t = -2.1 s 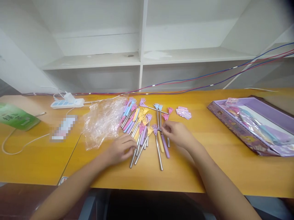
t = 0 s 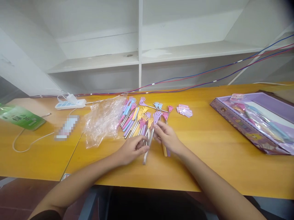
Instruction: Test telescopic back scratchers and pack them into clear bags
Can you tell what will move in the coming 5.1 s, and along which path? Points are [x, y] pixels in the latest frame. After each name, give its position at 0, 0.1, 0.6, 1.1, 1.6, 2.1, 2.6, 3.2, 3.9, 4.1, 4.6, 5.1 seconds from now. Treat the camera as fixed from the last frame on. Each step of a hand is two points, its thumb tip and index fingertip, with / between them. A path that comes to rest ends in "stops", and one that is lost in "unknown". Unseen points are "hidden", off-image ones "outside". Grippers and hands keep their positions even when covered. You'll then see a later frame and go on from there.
purple telescopic back scratcher: [151, 137] [146, 138] [130, 134] [131, 134] [149, 137] [164, 122] [159, 125] [156, 126] [144, 128] [144, 129] [144, 131] [144, 132]
purple handle grip: [168, 151] [168, 151] [168, 151] [152, 137] [141, 136] [129, 136] [130, 137] [128, 135] [115, 129] [115, 130] [118, 131] [118, 132]
left hand: [149, 146]/[147, 145] [149, 148]/[146, 151] [135, 137]/[138, 143] [134, 141]/[137, 151] [142, 147]/[139, 155] [137, 138]/[141, 140] [137, 139]/[140, 139] [134, 138]/[139, 133] [111, 120]/[120, 122] [111, 122]/[121, 121] [114, 125]/[124, 124] [114, 126]/[125, 126]
right hand: [152, 125]/[152, 130] [149, 128]/[148, 132] [164, 136]/[172, 142] [159, 123]/[163, 131] [144, 142]/[139, 140] [171, 115]/[167, 120] [165, 118]/[163, 123] [162, 121]/[154, 123] [158, 129]/[157, 131] [158, 129]/[156, 131] [155, 132]/[152, 133] [154, 134]/[151, 134]

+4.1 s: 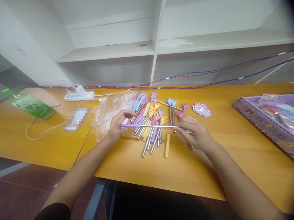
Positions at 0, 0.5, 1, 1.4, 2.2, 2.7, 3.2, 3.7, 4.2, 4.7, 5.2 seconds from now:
purple telescopic back scratcher: [161, 126] [160, 129] [161, 130] [160, 131] [160, 134] [160, 135] [159, 136] [159, 136] [158, 136] [158, 137] [161, 126]
purple handle grip: [131, 126] [134, 128] [134, 129] [137, 130] [139, 133] [139, 133] [140, 135] [141, 135] [142, 135] [143, 136] hidden
left hand: [124, 116]/[134, 117] [127, 120]/[137, 120] [128, 121]/[138, 121] [129, 123]/[139, 123] [133, 126]/[141, 127] [133, 128]/[142, 128] [134, 129]/[142, 130] [136, 131]/[144, 132] [137, 131]/[145, 131] [137, 133]/[145, 132] [145, 128]/[145, 129]
right hand: [175, 128]/[172, 129] [171, 130]/[168, 131] [170, 132]/[165, 132] [168, 133]/[166, 134] [165, 135]/[162, 135] [164, 136]/[161, 136] [164, 137]/[160, 137] [163, 138]/[160, 138] [164, 137]/[159, 137] [163, 137]/[159, 137] [161, 129]/[164, 129]

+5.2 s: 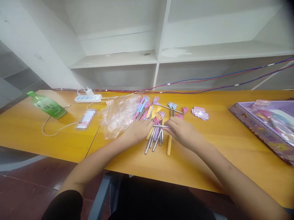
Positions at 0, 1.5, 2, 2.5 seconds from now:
purple telescopic back scratcher: [163, 126] [185, 136] [188, 143] [187, 137]
left hand: [149, 128]/[149, 129] [116, 133]/[113, 134] [115, 135]/[110, 136] [113, 132]/[115, 130]

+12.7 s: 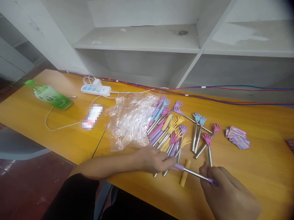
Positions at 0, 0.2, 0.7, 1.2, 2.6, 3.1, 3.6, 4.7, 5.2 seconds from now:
purple telescopic back scratcher: [193, 173] [191, 172] [179, 172] [175, 159] [181, 167] [187, 174] [222, 171] [217, 183] [200, 174]
purple handle grip: [175, 166] [175, 165] hidden hidden hidden [169, 171] [206, 178] [210, 205] [188, 188]
clear plastic bag: hidden hidden hidden hidden hidden hidden hidden [183, 137] [171, 146]
left hand: [173, 168]/[166, 155] [175, 168]/[165, 159] [165, 165]/[162, 164] [160, 156]/[163, 153] [166, 166]/[169, 162] [171, 176]/[172, 170] unknown

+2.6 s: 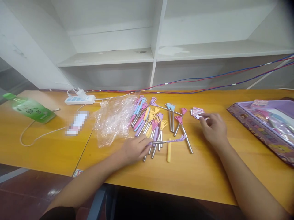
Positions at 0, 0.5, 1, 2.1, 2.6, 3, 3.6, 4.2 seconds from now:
purple telescopic back scratcher: [162, 142] [166, 145] [190, 135] [187, 143] [174, 141] [198, 139] [201, 134] [153, 129]
purple handle grip: hidden [152, 148] [182, 146] [188, 164] [170, 157] hidden hidden hidden
clear plastic bag: hidden hidden hidden [153, 112] [148, 124] [137, 127] [125, 125] [131, 129]
small pink label card: [200, 116] hidden hidden hidden hidden [175, 151] [187, 149] hidden
left hand: [150, 145]/[152, 142] [154, 151]/[155, 147] unknown
right hand: [200, 117]/[199, 116] [170, 143]/[165, 144] [194, 119]/[191, 127] [186, 139]/[171, 127] [164, 129]/[169, 131] [171, 138]/[170, 137] [193, 139]/[190, 133] [175, 137]/[177, 138]

